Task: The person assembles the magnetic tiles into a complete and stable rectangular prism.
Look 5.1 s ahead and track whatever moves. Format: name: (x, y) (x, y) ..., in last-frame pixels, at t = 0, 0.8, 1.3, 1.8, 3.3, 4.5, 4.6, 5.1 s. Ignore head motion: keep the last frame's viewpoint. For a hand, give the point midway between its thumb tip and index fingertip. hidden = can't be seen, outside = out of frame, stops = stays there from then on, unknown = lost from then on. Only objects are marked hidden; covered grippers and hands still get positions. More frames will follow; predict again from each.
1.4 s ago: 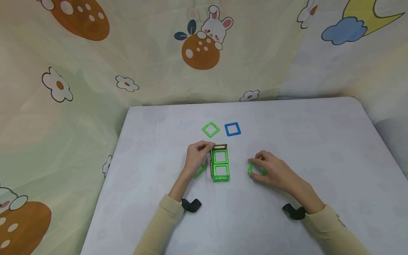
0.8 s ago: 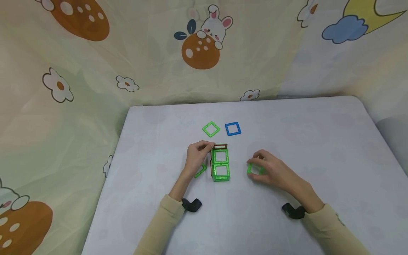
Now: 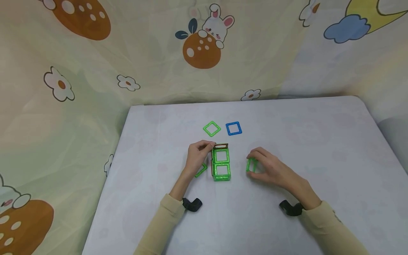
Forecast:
green square magnetic tile: (252, 165) (242, 160) (234, 156) (230, 155) stops
right hand: (250, 168) (243, 162) (235, 158) (231, 156) (229, 152) (232, 134) (232, 132) (229, 130)

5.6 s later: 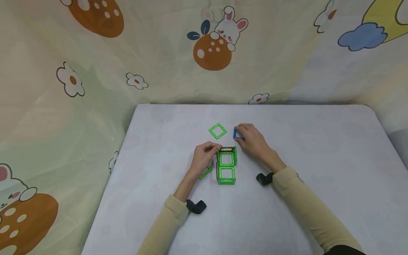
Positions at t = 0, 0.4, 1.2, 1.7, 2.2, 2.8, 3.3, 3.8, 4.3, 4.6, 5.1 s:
blue square magnetic tile: (240, 132) (239, 136) (243, 139) (245, 143) (248, 147) (248, 153) (246, 161) (242, 170) (240, 172) stops
right hand: (237, 134) (238, 135) (240, 138) (241, 142) (245, 147) (246, 155) (245, 163) (244, 173) (241, 175) stops

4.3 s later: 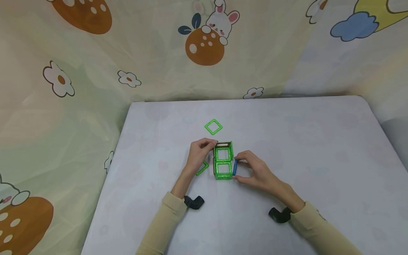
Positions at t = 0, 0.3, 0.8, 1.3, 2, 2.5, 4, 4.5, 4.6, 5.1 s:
magnetic tile box structure: (223, 161) (223, 161) (223, 161) (223, 161) (226, 161) (230, 159) (234, 150) stops
green square magnetic tile: (232, 151) (232, 151) (232, 150) (232, 150) (231, 149) (229, 146) (224, 142) stops
blue square magnetic tile: (235, 167) (234, 167) (233, 167) (233, 166) (236, 164) (240, 156) (240, 142) stops
left hand: (219, 143) (219, 143) (219, 143) (218, 143) (218, 144) (218, 150) (223, 153) (215, 140) (214, 135) (218, 127)
right hand: (237, 170) (236, 169) (236, 169) (235, 174) (240, 174) (249, 165) (252, 143) (249, 151) stops

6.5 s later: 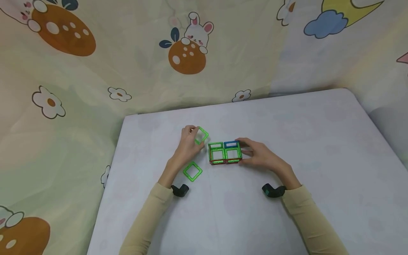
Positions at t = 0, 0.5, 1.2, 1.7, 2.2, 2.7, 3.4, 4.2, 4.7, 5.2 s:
green square magnetic tile: (200, 136) (214, 137) (233, 148) stops
left hand: (203, 135) (216, 137) (236, 150) (236, 151) (236, 152) (235, 151) (216, 150) (195, 169) stops

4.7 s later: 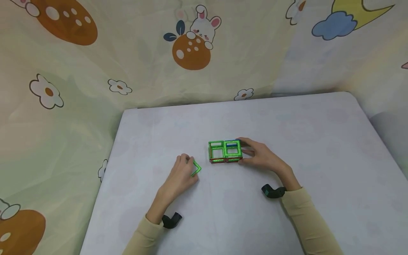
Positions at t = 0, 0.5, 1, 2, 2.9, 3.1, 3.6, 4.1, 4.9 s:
magnetic tile box structure: (225, 152) (225, 151) (225, 152) (226, 152) (225, 152) (225, 152) (225, 152) (225, 151) (220, 140)
blue square magnetic tile: (231, 145) (231, 144) (231, 145) (231, 144) (232, 145) (232, 145) (231, 144) (231, 144) (226, 134)
green square magnetic tile: (233, 149) (232, 149) (232, 149) (233, 149) (232, 149) (233, 149) (233, 149) (232, 149) (227, 137)
green square magnetic tile: (193, 168) (193, 166) (196, 161) (217, 150) (217, 150) (217, 150) (216, 150) (216, 150) (212, 138)
left hand: (195, 168) (194, 167) (198, 161) (220, 150) (222, 151) (222, 151) (213, 152) (212, 152) (209, 140)
right hand: (240, 151) (240, 151) (240, 151) (240, 151) (240, 151) (240, 151) (240, 151) (240, 151) (235, 140)

